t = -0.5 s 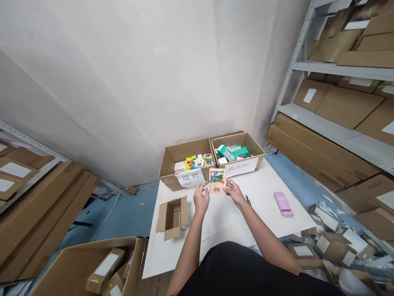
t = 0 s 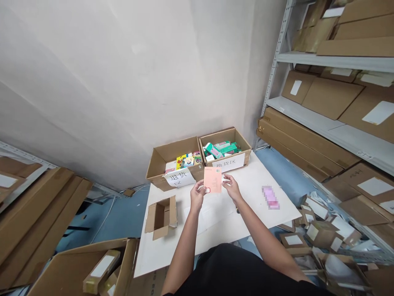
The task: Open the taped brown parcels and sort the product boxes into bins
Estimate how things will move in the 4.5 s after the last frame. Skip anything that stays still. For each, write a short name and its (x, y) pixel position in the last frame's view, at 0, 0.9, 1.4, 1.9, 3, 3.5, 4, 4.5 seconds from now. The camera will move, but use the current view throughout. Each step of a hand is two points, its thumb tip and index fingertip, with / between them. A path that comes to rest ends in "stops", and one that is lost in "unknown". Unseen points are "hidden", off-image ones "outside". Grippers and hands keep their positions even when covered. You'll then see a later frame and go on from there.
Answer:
small pink product box: (212, 180) (226, 179) (223, 181) (205, 182) (171, 172) stops
translucent white wrapping sheet: (210, 215) (210, 215) (210, 215) (210, 215) (210, 215) (210, 215) (216, 210) (190, 213)
left hand: (207, 186)/(205, 181) (224, 188)/(221, 181) (217, 188)/(216, 181) (187, 189)/(187, 183) (189, 212)/(191, 211) (202, 237)/(202, 234) (215, 233)/(217, 224) (178, 223)/(181, 217)
right hand: (221, 183)/(222, 176) (236, 186)/(234, 180) (230, 184)/(230, 177) (202, 186)/(203, 179) (203, 194)/(202, 191) (226, 223)/(223, 218) unknown

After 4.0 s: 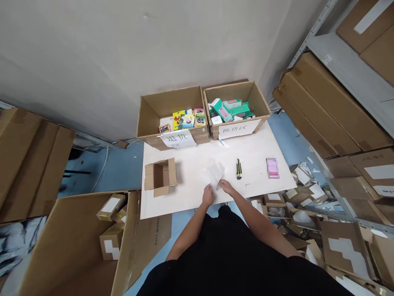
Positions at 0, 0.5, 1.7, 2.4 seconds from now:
translucent white wrapping sheet: (214, 174) (189, 177) (183, 185) (272, 195)
small open brown cardboard box: (161, 176) (161, 176) (183, 184) (270, 193)
left hand: (212, 194)/(213, 186) (176, 186)/(179, 180) (181, 199)/(182, 199) (258, 209)/(259, 206)

